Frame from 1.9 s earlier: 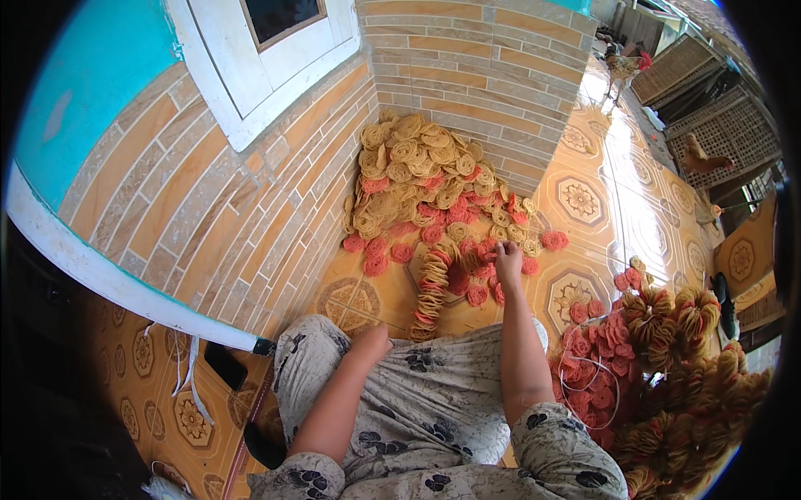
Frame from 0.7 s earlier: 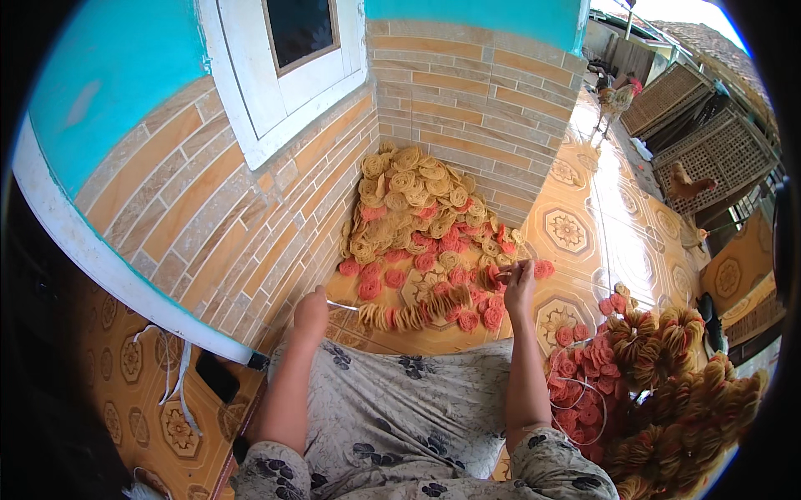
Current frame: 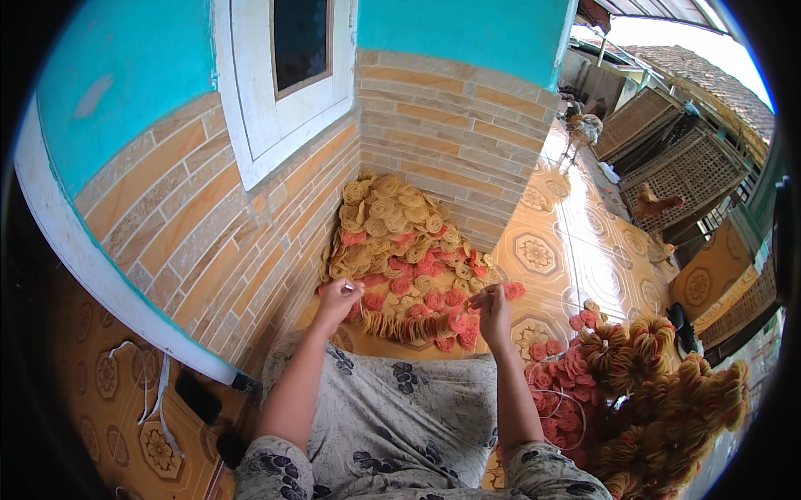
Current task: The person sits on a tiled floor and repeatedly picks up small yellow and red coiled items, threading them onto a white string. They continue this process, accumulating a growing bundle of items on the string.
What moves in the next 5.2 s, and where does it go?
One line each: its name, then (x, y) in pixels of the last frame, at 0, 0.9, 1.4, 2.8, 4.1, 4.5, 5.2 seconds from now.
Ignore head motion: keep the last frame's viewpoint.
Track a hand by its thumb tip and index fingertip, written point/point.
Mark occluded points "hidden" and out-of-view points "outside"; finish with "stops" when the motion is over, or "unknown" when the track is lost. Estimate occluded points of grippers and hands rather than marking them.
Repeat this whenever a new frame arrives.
white string threaded with yellow and red coils: (411, 327) (404, 316) (382, 329) (387, 347) stops
yellow coiled cracker: hidden hidden hidden hidden (435, 290) (431, 339) (414, 318)
left hand: (363, 287)/(359, 285) (402, 299)/(403, 302) (396, 305)/(396, 307) (408, 319)/(407, 325) (406, 313)/(408, 318) (405, 313)/(407, 318) (412, 321)/(413, 325)
right hand: (485, 292)/(485, 294) (462, 276)/(462, 275) (446, 231)/(452, 226) (458, 291)/(459, 286) (442, 298)/(441, 299) (438, 328)/(437, 326) (442, 298)/(447, 303)

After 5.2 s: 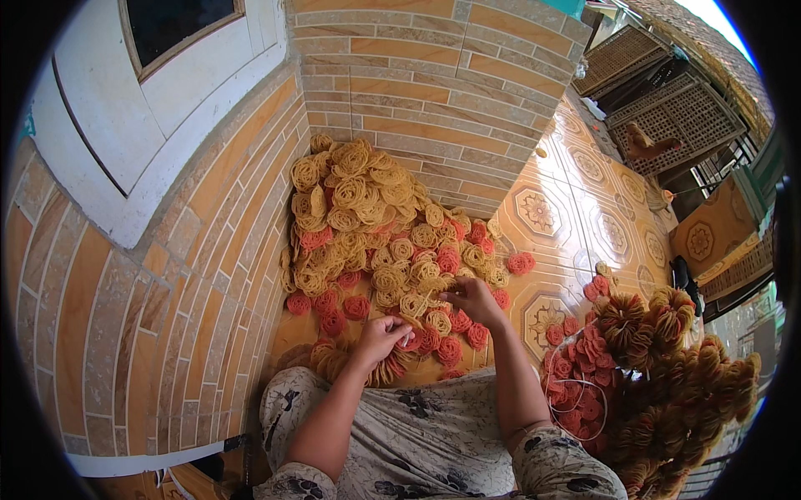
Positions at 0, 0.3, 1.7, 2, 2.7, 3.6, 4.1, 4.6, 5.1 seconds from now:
yellow coiled cracker: hidden hidden hidden hidden hidden hidden (424, 265) (400, 280) hidden
left hand: (409, 326)/(410, 329) (410, 326)/(410, 328) (400, 319)/(402, 321) (402, 321)/(402, 324) (398, 318)/(398, 321) (398, 318)/(398, 320) (398, 317)/(398, 320) (388, 314)/(388, 316) (383, 314)/(383, 317)
right hand: (442, 295)/(449, 297) (444, 290)/(440, 291) (439, 276)/(438, 259) (441, 269)/(442, 270) (426, 272)/(428, 266) (434, 265)/(437, 266) (440, 261)/(437, 264) (416, 274)/(417, 274) (412, 269)/(416, 261)

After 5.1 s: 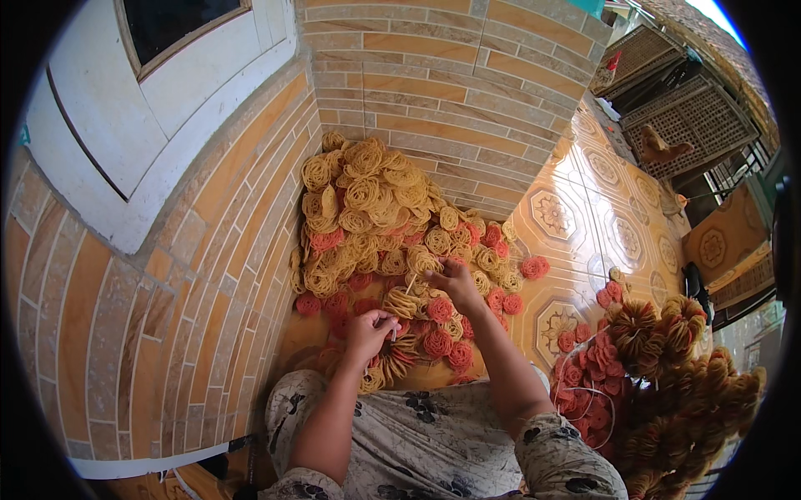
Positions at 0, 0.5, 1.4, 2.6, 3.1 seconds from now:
left hand: (394, 317)/(394, 320) (399, 318)/(399, 320) (408, 323)/(406, 325) stops
right hand: (425, 272)/(429, 264) (423, 282)/(429, 266) (454, 284)/(454, 284) (457, 275)/(465, 271) (448, 278)/(446, 280)

